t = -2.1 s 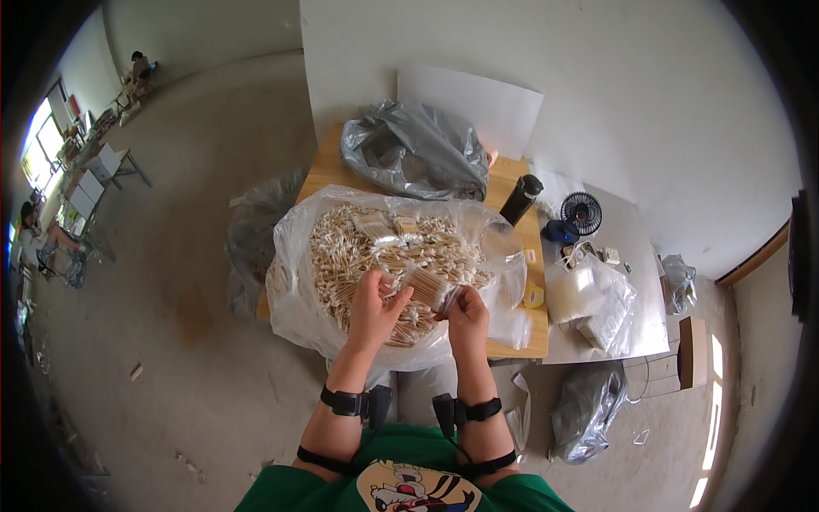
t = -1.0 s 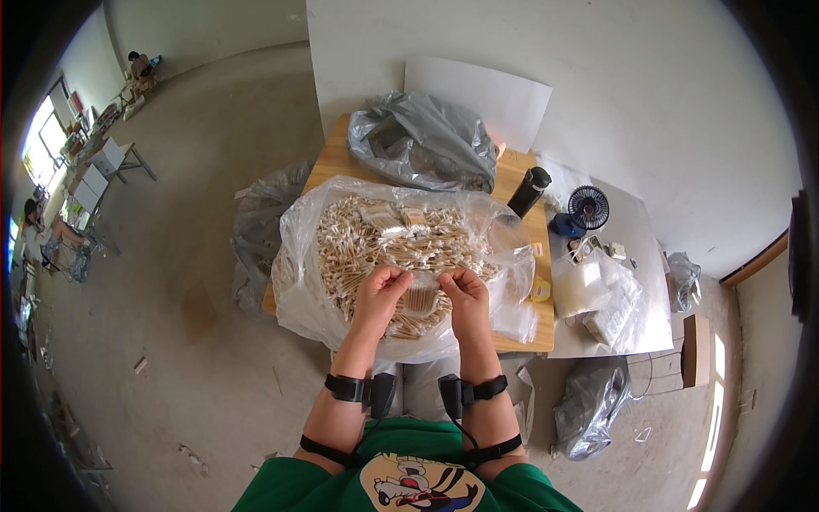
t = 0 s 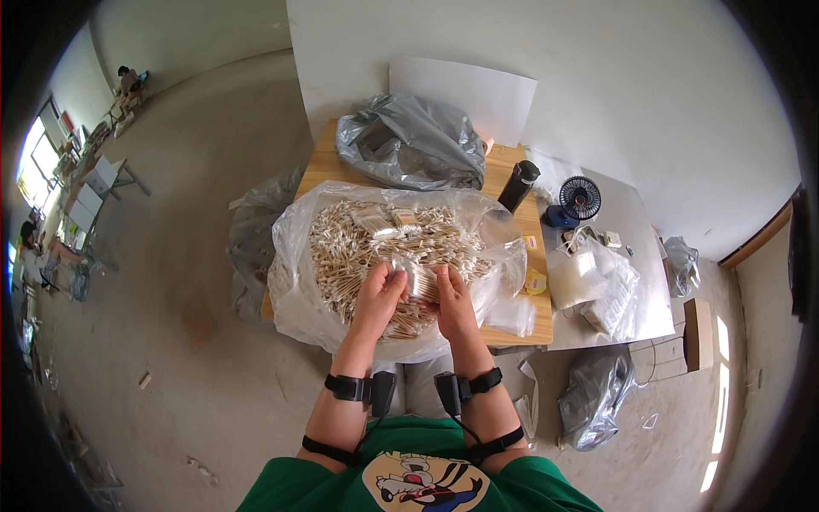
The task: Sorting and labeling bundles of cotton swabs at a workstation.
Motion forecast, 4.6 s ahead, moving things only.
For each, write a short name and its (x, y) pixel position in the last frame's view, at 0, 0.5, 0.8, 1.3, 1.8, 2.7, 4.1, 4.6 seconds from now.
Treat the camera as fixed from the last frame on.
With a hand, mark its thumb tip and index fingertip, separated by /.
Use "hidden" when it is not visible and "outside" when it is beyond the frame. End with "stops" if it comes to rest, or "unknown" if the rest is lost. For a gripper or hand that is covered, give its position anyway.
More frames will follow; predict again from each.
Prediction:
small clear zip bag: (415, 282) (395, 279) (369, 274) (369, 275) (385, 272) (517, 315) hidden hidden
bundle of cotton swabs: (425, 284) (431, 278) (423, 262) (416, 268) (422, 263) hidden hidden hidden
left hand: (402, 270)/(401, 275) (371, 258)/(367, 272) (343, 256)/(342, 270) (343, 258)/(346, 275) (368, 265)/(365, 272) (503, 310)/(513, 287) (380, 233)/(375, 219) (373, 217)/(369, 218)
right hand: (445, 266)/(429, 272) (447, 257)/(446, 266) (437, 255)/(434, 249) (435, 257)/(436, 248) (444, 261)/(444, 257) (545, 322)/(543, 323) (547, 350)/(547, 351) (521, 305)/(520, 300)

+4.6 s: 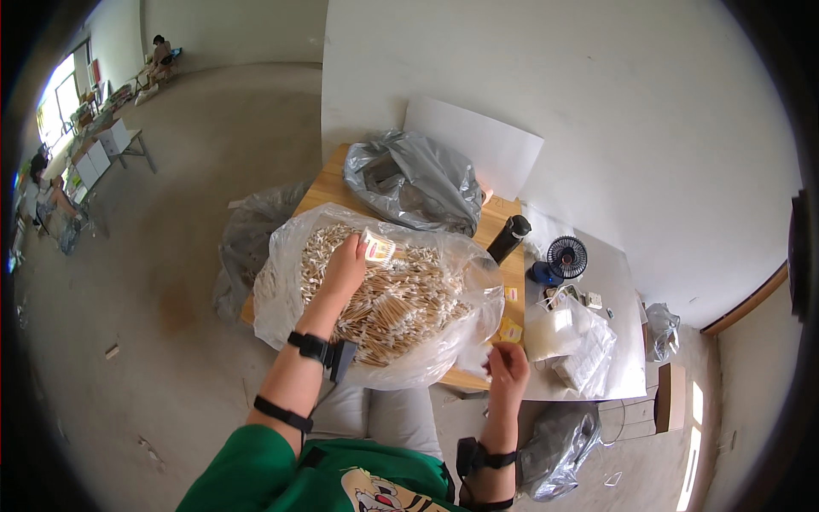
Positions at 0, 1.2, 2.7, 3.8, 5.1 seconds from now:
small clear zip bag: (376, 248) (401, 316) (375, 307) (360, 300) (388, 318)
bundle of cotton swabs: (376, 248) (401, 316) (375, 307) hidden (394, 318)
left hand: (367, 246)/(363, 246) (388, 325)/(384, 330) (361, 303)/(356, 296) (357, 297)/(357, 293) (375, 298)/(369, 307)
right hand: (494, 351)/(494, 346) (399, 335)/(398, 321) (402, 317)/(407, 297) (375, 305)/(381, 303) (414, 304)/(404, 313)

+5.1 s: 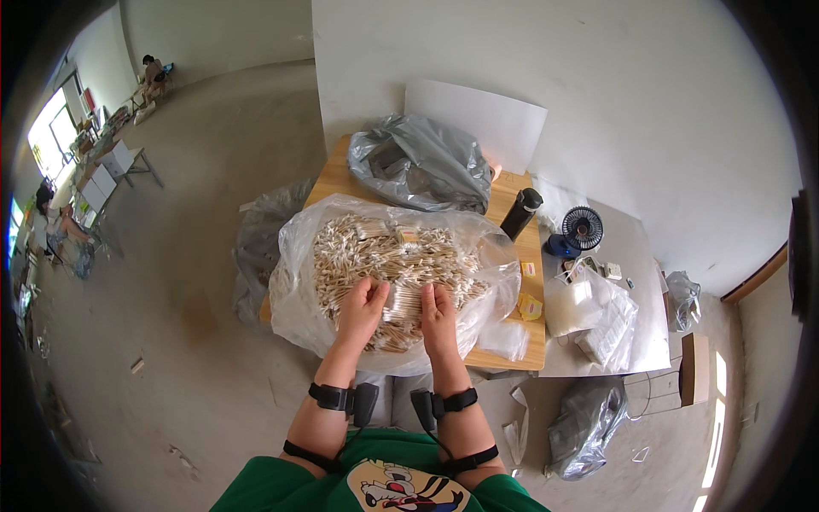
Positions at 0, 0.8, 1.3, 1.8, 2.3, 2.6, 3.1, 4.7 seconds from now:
small clear zip bag: (401, 302) (383, 293) (363, 282) (335, 271) (458, 312) (508, 340) (509, 342) hidden
bundle of cotton swabs: (407, 302) (414, 294) (415, 281) (380, 295) hidden hidden hidden hidden
yellow paper label: hidden hidden hidden hidden (506, 323) (548, 357) (528, 324) hidden
left hand: (386, 284)/(381, 293) (361, 274)/(354, 288) (349, 265)/(340, 274) (313, 257)/(308, 269) (433, 292)/(432, 293) (498, 335)/(499, 336) (502, 346)/(505, 324) (406, 235)/(390, 220)
right hand: (426, 286)/(417, 296) (433, 275)/(427, 292) (423, 283)/(427, 267) (383, 305)/(378, 290) (513, 335)/(512, 324) (556, 366)/(555, 357) (534, 325)/(536, 322) (528, 369)/(529, 369)

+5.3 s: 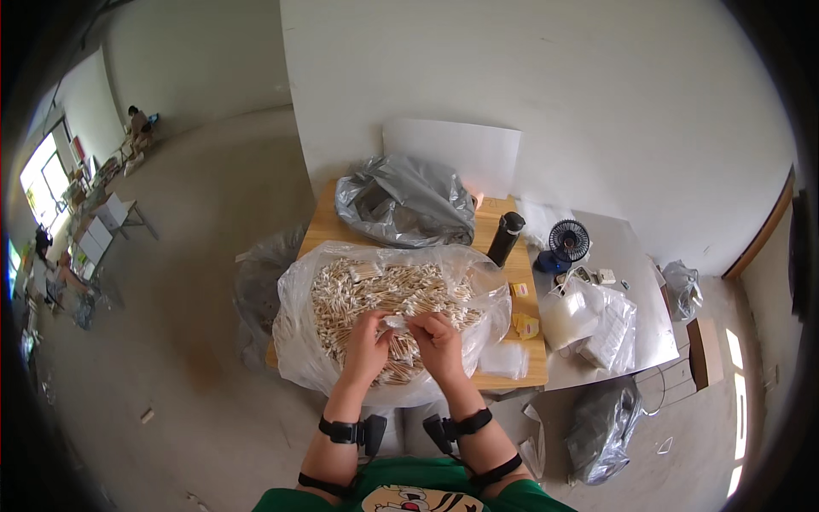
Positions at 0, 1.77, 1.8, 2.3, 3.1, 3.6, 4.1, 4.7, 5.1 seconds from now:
small clear zip bag: (398, 323) (415, 329) (413, 329) (391, 331) (397, 320) (398, 339) (400, 334) (392, 328) (386, 325)
bundle of cotton swabs: (398, 323) (415, 329) (412, 329) (393, 341) (399, 323) (398, 341) (401, 333) (396, 329) (393, 324)
yellow paper label: hidden (414, 331) (412, 331) (407, 327) (399, 321) (397, 341) (400, 334) (395, 329) (389, 325)
left hand: (390, 327)/(385, 315) (383, 329)/(373, 327) (383, 328)/(376, 327) (381, 326)/(373, 326) (366, 310)/(367, 321) (380, 321)/(375, 336) (380, 316)/(375, 327) (366, 310)/(363, 323) (361, 309)/(358, 323)
right hand: (410, 328)/(411, 318) (428, 336)/(429, 324) (428, 336)/(429, 324) (400, 317)/(399, 313) (420, 310)/(417, 314) (413, 317)/(415, 325) (420, 311)/(414, 319) (417, 305)/(413, 317) (407, 302)/(405, 314)

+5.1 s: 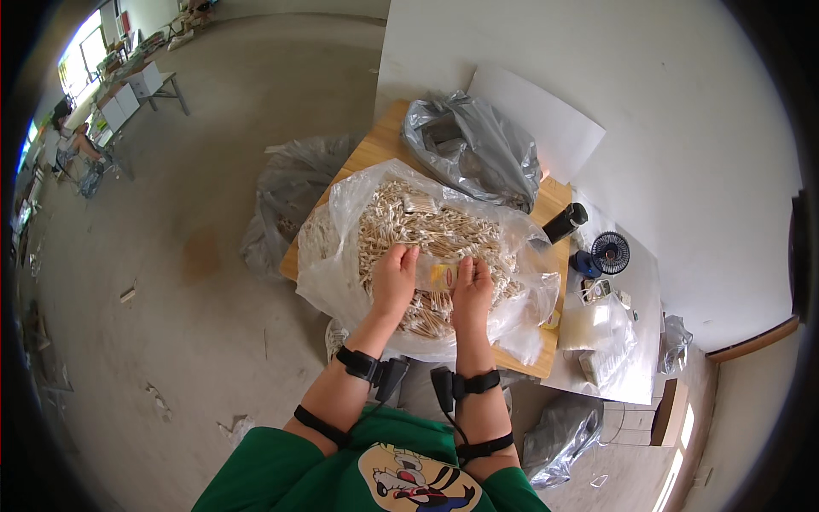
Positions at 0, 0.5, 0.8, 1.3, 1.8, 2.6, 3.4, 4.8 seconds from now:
small clear zip bag: (436, 273) (433, 268) (420, 252) (440, 253) (483, 277) (527, 346) (525, 349) hidden
bundle of cotton swabs: (447, 275) (458, 272) (469, 263) stops
yellow paper label: (440, 274) (440, 268) (423, 254) (444, 262) (545, 317) (546, 366) (553, 339) hidden
labeled packet of cotton swabs: (420, 204) (420, 204) (420, 204) (420, 204) (420, 204) (420, 204) (420, 204) (440, 204)
left hand: (417, 248)/(407, 261) (412, 239)/(402, 254) (403, 222)/(392, 235) (441, 220)/(425, 224) (463, 244)/(460, 253) (521, 340)/(533, 323) (526, 346)/(526, 324) (428, 210)/(425, 208)
right hand: (467, 257)/(458, 269) (473, 256)/(467, 264) (487, 249)/(487, 253) (472, 263)/(452, 257) (551, 318)/(557, 312) (547, 363)/(550, 361) (551, 340)/(558, 334) (553, 372)/(552, 370)

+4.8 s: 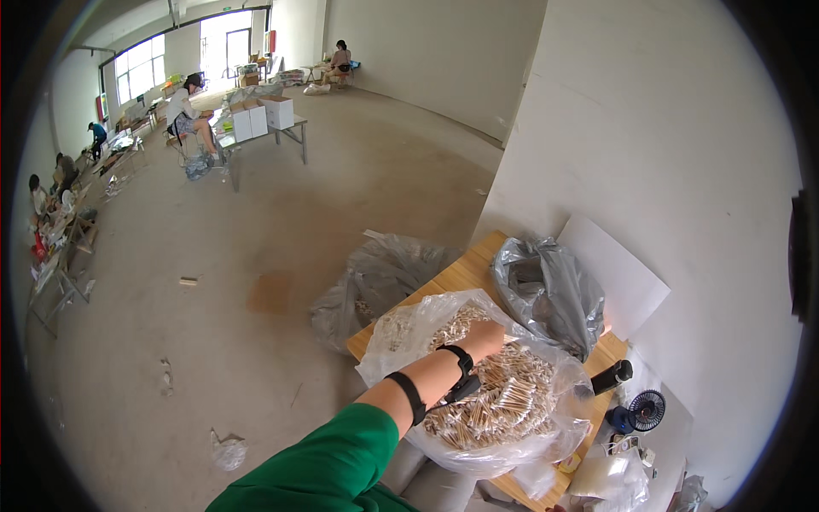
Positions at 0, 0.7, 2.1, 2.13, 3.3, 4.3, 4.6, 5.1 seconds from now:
labeled packet of cotton swabs: (507, 338) (514, 395) (500, 412) (500, 411) (500, 409) (498, 394) (502, 381) (492, 405)
left hand: (494, 340)/(492, 338) (501, 386)/(496, 389) (500, 408)/(493, 411) (499, 410)/(493, 412) (488, 414)/(483, 410) (496, 383)/(490, 381) (491, 368)/(484, 373) (493, 387)/(475, 390)
right hand: (554, 508)/(554, 506) (525, 396)/(525, 398) (504, 420)/(508, 409) (503, 420)/(507, 411) (511, 413)/(514, 406) (509, 388)/(512, 386) (520, 396)/(519, 387) (514, 397)/(507, 402)

